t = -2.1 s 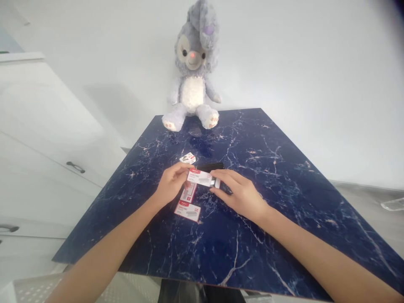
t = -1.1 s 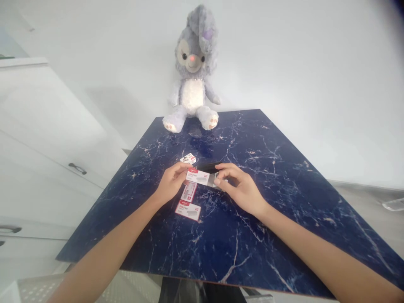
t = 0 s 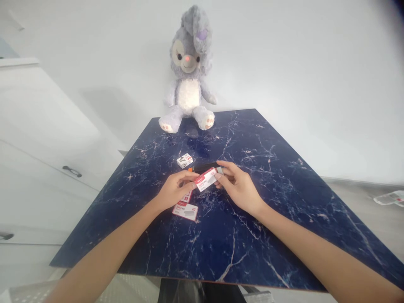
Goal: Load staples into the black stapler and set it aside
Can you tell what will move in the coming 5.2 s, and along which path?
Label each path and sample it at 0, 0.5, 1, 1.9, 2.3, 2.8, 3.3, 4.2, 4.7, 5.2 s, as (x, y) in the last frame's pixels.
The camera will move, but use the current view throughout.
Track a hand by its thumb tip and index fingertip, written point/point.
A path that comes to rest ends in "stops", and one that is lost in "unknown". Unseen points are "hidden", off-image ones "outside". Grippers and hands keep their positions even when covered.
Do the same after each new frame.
black stapler: (203, 167) (206, 170) (205, 169) (206, 169) (206, 169) (205, 170) (206, 170) (215, 171) stops
red and white staple box: (206, 179) (202, 186) (202, 186) (202, 186) (202, 186) (202, 186) (202, 186) (202, 186) (209, 200) (204, 200)
red and white staple box: (185, 210) (185, 210) (185, 210) (185, 210) (185, 210) (185, 210) (185, 210) (185, 210) (185, 210) (183, 218)
left hand: (197, 185)/(200, 178) (188, 175)/(191, 170) (189, 176)/(192, 171) (188, 176)/(191, 170) (188, 176)/(192, 170) (189, 176)/(191, 169) (190, 176)/(192, 168) (198, 193)/(203, 181) (187, 191)/(192, 182) (179, 227)/(203, 197)
right hand: (217, 176)/(214, 165) (236, 159)/(232, 155) (219, 175)/(218, 174) (224, 172)/(220, 171) (226, 173)/(223, 162) (233, 175)/(234, 180) (224, 178)/(225, 179) (229, 175)/(225, 175) (213, 197)/(219, 194) (206, 206)/(209, 201)

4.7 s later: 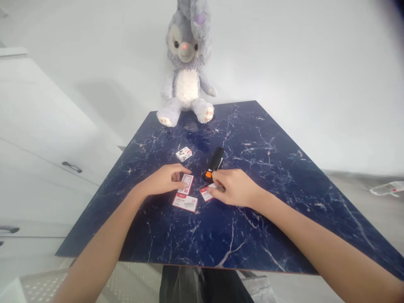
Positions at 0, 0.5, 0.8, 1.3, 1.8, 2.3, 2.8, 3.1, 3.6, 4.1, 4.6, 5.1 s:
red and white staple box: (208, 192) (204, 192) (204, 191) (207, 191) (210, 192) (210, 197) (211, 199) (213, 201) (208, 190) (206, 185) (205, 179) (200, 177)
red and white staple box: (186, 183) (191, 189) (185, 184) (191, 178) (197, 175) (200, 175) (189, 171) (187, 171) (192, 182) (205, 200) (205, 193) (200, 190)
red and white staple box: (185, 202) (182, 210) (184, 200) (185, 193) (189, 180) (188, 178) (182, 174) (177, 172) (191, 173) (206, 197) (206, 190) (200, 187)
left hand: (186, 184)/(191, 175) (179, 218)/(202, 189) (180, 207)/(194, 182) (183, 204)/(197, 173) (184, 179)/(192, 167) (196, 186)/(198, 162) (189, 182)/(194, 162) (185, 180)/(184, 158) (195, 187)/(194, 157) (203, 201)/(201, 159) (206, 195)/(203, 159) (204, 193)/(200, 157)
right hand: (212, 189)/(218, 186) (205, 198)/(208, 193) (206, 197)/(205, 190) (210, 195)/(216, 191) (209, 200)/(207, 189) (216, 203)/(208, 193) (222, 205)/(207, 202) (225, 206)/(203, 201) (211, 200)/(204, 186) (217, 172)/(217, 161) (215, 172)/(219, 176) (212, 176)/(215, 175)

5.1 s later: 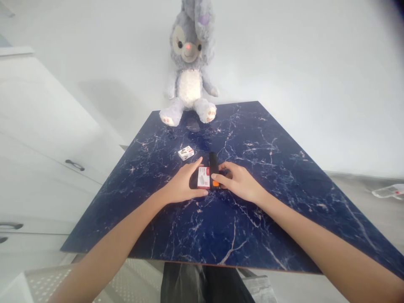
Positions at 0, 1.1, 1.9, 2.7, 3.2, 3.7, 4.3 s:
black stapler: (214, 168) (214, 169) (214, 169) (249, 139) (280, 130) (280, 139) (280, 139)
red and white staple box: (203, 176) (204, 176) (203, 179) (241, 151) (269, 144) stops
red and white staple box: (203, 189) (205, 191) (204, 191) (244, 161) (269, 154) stops
red and white staple box: (203, 186) (205, 187) (204, 189) (243, 158) (269, 152) stops
small white printed box: (186, 152) (191, 154) (203, 165) (237, 142) (263, 137) stops
left hand: (206, 192)/(203, 157) (189, 164)/(190, 153) (202, 195)/(200, 156) (248, 165)/(239, 141) (267, 150)/(261, 134) (192, 165)/(193, 168) (192, 167)/(181, 175)
right hand: (215, 175)/(218, 174) (214, 175)/(217, 173) (215, 175)/(217, 173) (255, 145)/(255, 149) (289, 133)/(292, 126) (231, 165)/(228, 169) (229, 165)/(233, 169)

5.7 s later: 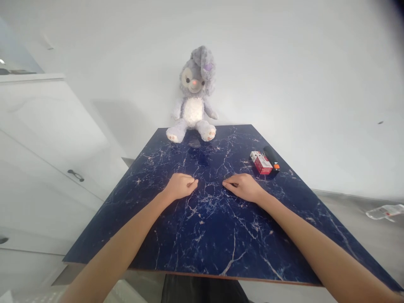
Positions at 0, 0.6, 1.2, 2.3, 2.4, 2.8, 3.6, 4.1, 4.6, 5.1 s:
black stapler: (272, 159) (272, 159) (272, 159) (272, 159) (272, 159) (272, 159) (269, 152) (226, 159) (170, 167) (172, 167)
red and white staple box: (263, 162) (263, 162) (263, 162) (263, 162) (263, 162) (263, 162) (258, 159) (218, 167) (160, 168) (156, 169)
red and white staple box: (265, 173) (265, 173) (265, 173) (265, 173) (265, 173) (265, 173) (236, 174) (217, 176) (157, 177) hidden
red and white staple box: (265, 169) (265, 169) (265, 169) (265, 169) (265, 169) (265, 169) (235, 171) (219, 173) (159, 176) (161, 170)
small white printed box: (256, 156) (256, 156) (256, 156) (256, 156) (256, 156) (256, 156) (256, 154) (215, 158) (161, 159) (163, 159)
left hand: (197, 181)/(186, 189) (196, 181)/(186, 189) (197, 178)/(191, 186) (200, 180)/(202, 169) (200, 180)/(202, 170) (200, 180)/(202, 172) (188, 177)/(191, 173) (176, 171)/(178, 167) (157, 164)/(158, 161) (163, 172)/(160, 161)
right hand: (225, 183)/(223, 187) (224, 182)/(224, 187) (223, 181)/(220, 182) (222, 185)/(219, 168) (222, 185)/(219, 169) (222, 184)/(219, 172) (263, 155)/(265, 150) (221, 163)/(225, 168) (177, 164)/(177, 153) (183, 166)/(177, 158)

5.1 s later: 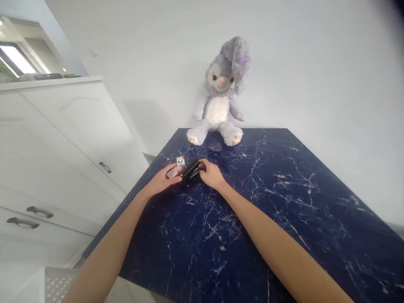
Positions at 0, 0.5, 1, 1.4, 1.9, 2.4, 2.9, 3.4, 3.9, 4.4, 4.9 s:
red and white staple box: (174, 172) (173, 171) (174, 171) (174, 171) (164, 158) (167, 161) (172, 162) (174, 164) (175, 166) (179, 168) (187, 171)
left hand: (181, 177)/(178, 164) (181, 177)/(178, 163) (178, 176)/(177, 163) (178, 177)/(176, 164) (169, 165)/(165, 155) (165, 163)/(166, 156) (167, 165)/(170, 157) (171, 165)/(172, 160) (170, 167)/(173, 163) (171, 171)/(176, 165) (179, 173)/(183, 169)
right hand: (203, 171)/(196, 162) (211, 168)/(204, 161) (213, 168)/(205, 161) (214, 168)/(207, 161) (206, 170)/(203, 162) (203, 170)/(203, 168) (205, 168)/(203, 159) (208, 167)/(205, 166) (207, 162)/(208, 163) (206, 163)/(204, 165) (199, 163)/(197, 164)

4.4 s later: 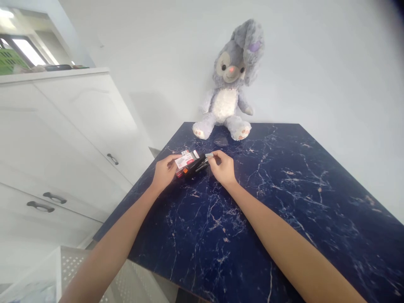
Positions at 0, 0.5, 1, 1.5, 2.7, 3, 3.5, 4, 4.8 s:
red and white staple box: (184, 161) (192, 163) (191, 162) (195, 161) (202, 165) (201, 169) (199, 166) (199, 171) (164, 166)
left hand: (176, 163)/(182, 157) (185, 165)/(189, 161) (186, 163)/(189, 160) (191, 169)/(191, 159) (199, 177)/(197, 163) (200, 179)/(199, 163) (197, 177)/(197, 161) (200, 182)/(196, 159) (189, 181)/(188, 165)
right hand: (212, 156)/(209, 158) (204, 156)/(203, 157) (204, 157)/(202, 158) (205, 155)/(204, 155) (211, 150)/(208, 157) (204, 156)/(201, 157) (205, 156)/(202, 159) (203, 161)/(199, 164) (197, 163)/(215, 148)

